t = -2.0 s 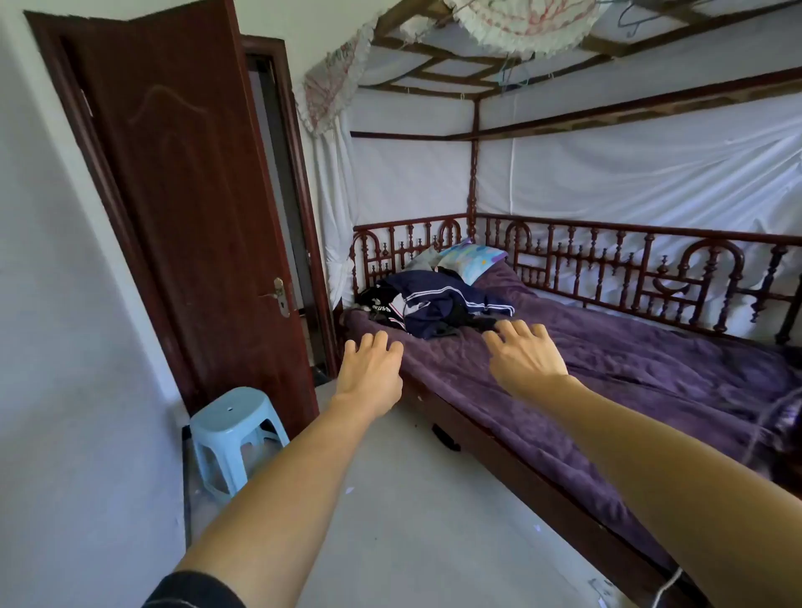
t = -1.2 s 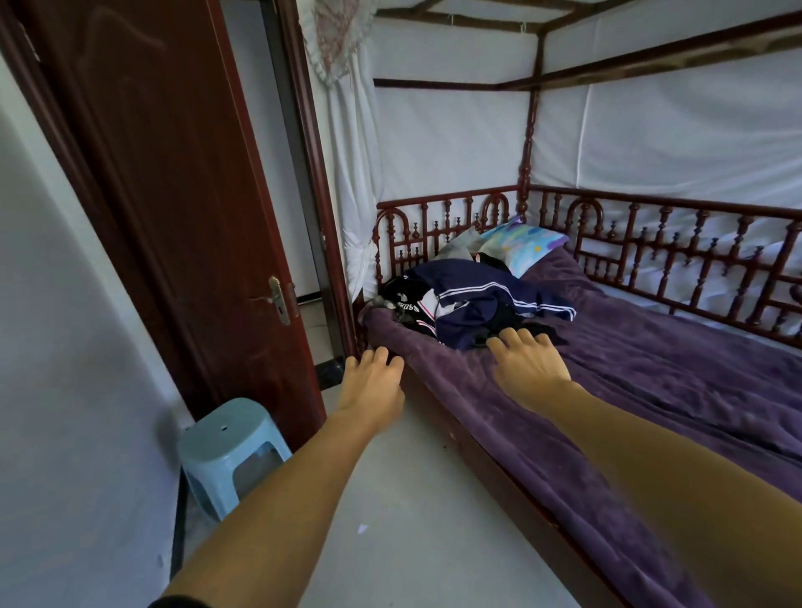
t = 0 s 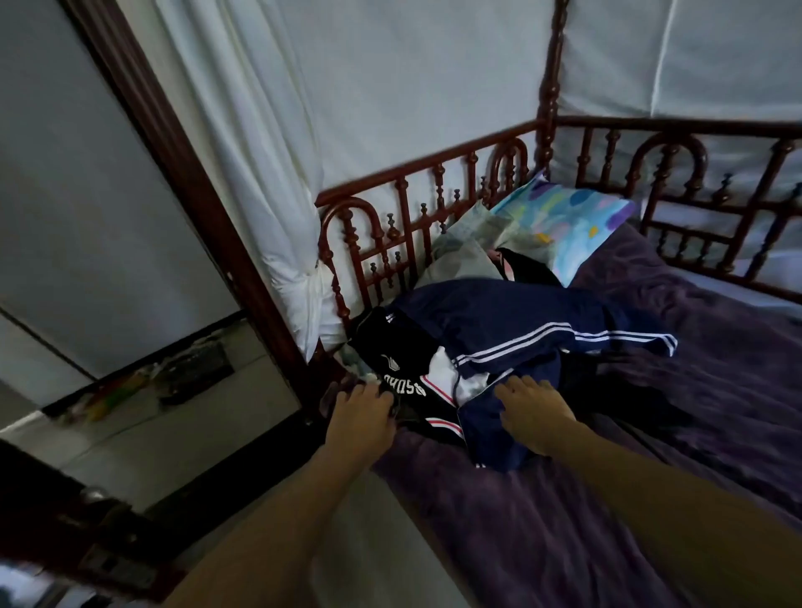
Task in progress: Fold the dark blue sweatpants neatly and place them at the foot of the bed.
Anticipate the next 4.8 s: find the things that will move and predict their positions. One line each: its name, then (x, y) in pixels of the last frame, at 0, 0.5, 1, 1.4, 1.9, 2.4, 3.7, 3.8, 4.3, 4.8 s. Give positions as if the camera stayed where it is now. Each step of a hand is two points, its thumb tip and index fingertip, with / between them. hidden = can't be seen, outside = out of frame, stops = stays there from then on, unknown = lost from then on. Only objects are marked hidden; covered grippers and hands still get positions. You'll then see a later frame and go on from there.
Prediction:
dark blue sweatpants with white stripes: (514, 336) (514, 336) (514, 336) (506, 335) (491, 320) (542, 295) outside outside outside outside
left hand: (391, 413)/(387, 402) (412, 332)/(415, 325) (419, 307)/(419, 310) (414, 340)/(420, 332) (431, 272)/(420, 268) (462, 197)/(463, 194) outside outside unknown
right hand: (503, 407)/(502, 388) (461, 351)/(461, 343) (439, 345)/(459, 334) (452, 351)/(468, 336) (467, 327)/(473, 314) (716, 266)/(696, 252) outside unknown

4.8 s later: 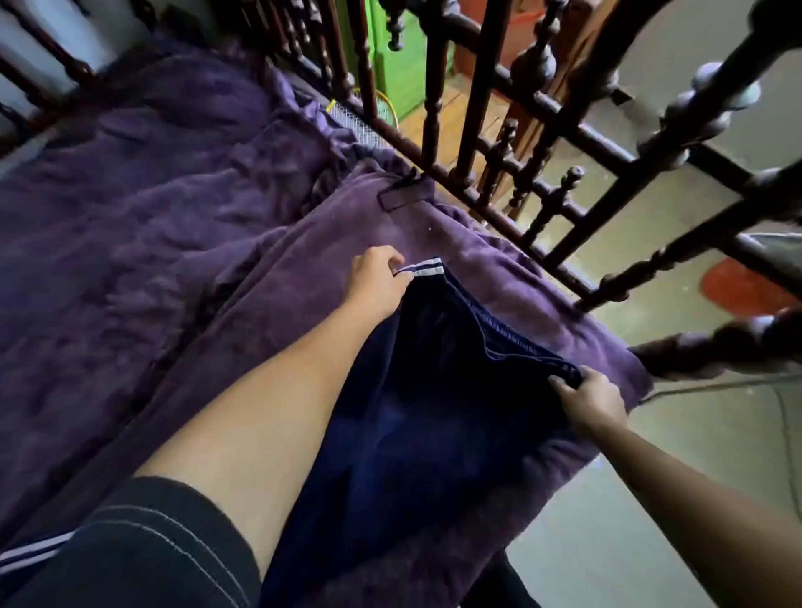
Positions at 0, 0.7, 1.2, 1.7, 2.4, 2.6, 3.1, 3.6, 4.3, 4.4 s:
dark blue sweatpants with white stripes: (407, 451) (327, 466) (270, 521) (169, 547) (236, 487) (211, 512) (166, 602) outside outside outside
left hand: (408, 273)/(404, 266) (210, 563)/(193, 542) outside outside outside/(163, 588) outside outside outside outside outside
right hand: (549, 376)/(562, 381) (331, 393)/(327, 385) (269, 455)/(272, 446) (224, 385)/(237, 378) outside outside outside/(198, 587) outside outside outside/(108, 572)

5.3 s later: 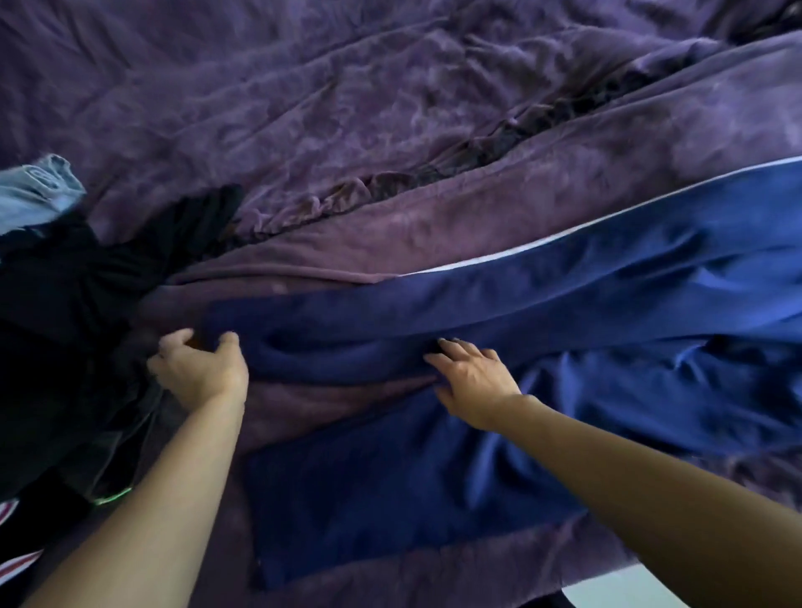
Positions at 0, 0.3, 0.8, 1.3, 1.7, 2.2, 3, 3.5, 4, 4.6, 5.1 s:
dark blue sweatpants with white stripes: (551, 351) (558, 348) (558, 348) (626, 335) (661, 360) (639, 300) (616, 305) (529, 327) (455, 340) (460, 343) (544, 326)
left hand: (227, 337)/(199, 335) (404, 391)/(400, 372) (702, 493)/(700, 467) (693, 436)/(694, 415) (758, 485)/(755, 462) (609, 227)/(599, 229) (476, 391)/(454, 371) (289, 478)/(286, 465) (231, 309)/(205, 314) (214, 365)/(199, 405) (354, 277)/(341, 298)
right hand: (438, 383)/(426, 349) (563, 431)/(555, 399) outside outside outside outside (645, 320)/(623, 311) (459, 355)/(446, 329) (441, 265)/(449, 266) (395, 328)/(383, 296) (452, 324)/(456, 287)

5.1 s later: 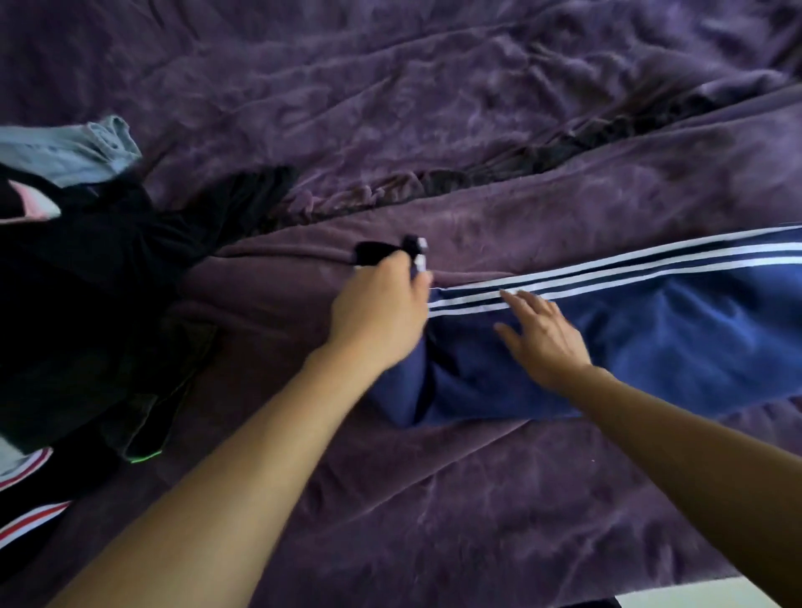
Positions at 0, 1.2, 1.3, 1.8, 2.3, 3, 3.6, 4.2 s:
dark blue sweatpants with white stripes: (614, 332) (709, 317) (783, 305) (650, 332) (617, 336) (549, 351) (533, 351) (696, 330)
left hand: (424, 264)/(408, 282) (736, 363)/(722, 332) (730, 343)/(712, 325) (594, 385)/(571, 356) (623, 364)/(618, 330) (383, 405)/(387, 398) (468, 319)/(442, 286) (561, 295)/(552, 230)
right hand: (498, 323)/(504, 287) outside outside (638, 362)/(622, 318) (747, 307)/(747, 308) (468, 358)/(458, 344) (539, 322)/(567, 276) (695, 305)/(680, 257)

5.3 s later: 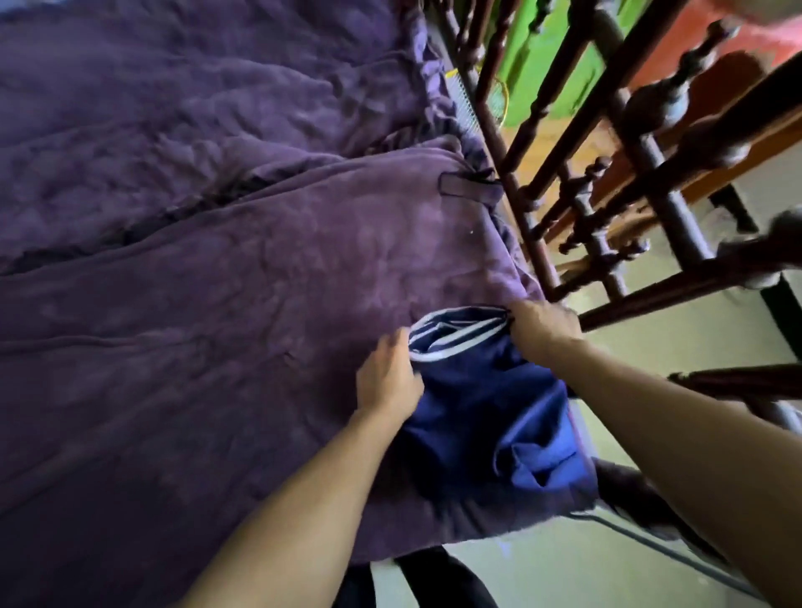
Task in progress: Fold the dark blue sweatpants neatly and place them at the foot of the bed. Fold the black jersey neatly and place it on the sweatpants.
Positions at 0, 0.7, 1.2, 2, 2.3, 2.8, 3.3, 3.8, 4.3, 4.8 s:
dark blue sweatpants with white stripes: (489, 407) (303, 446) stops
left hand: (412, 370)/(407, 336) (230, 453)/(225, 435) outside outside outside outside outside outside outside outside
right hand: (521, 325)/(509, 309) (332, 371)/(325, 356) outside outside outside outside outside outside outside unknown

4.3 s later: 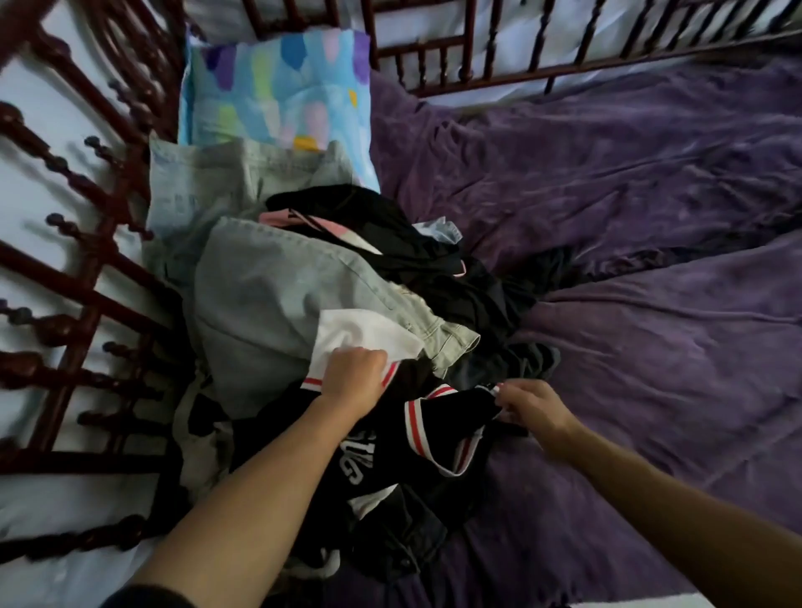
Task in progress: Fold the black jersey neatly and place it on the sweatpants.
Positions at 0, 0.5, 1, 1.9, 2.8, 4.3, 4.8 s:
black number 23 jersey: (370, 439) (390, 451) (542, 405) outside outside outside outside
left hand: (371, 365)/(376, 367) (429, 334)/(440, 309) (478, 141)/(515, 117) outside outside (684, 283)/(674, 274) (739, 379)/(690, 367)
right hand: (494, 392)/(499, 407) (486, 320)/(472, 325) outside outside outside outside outside

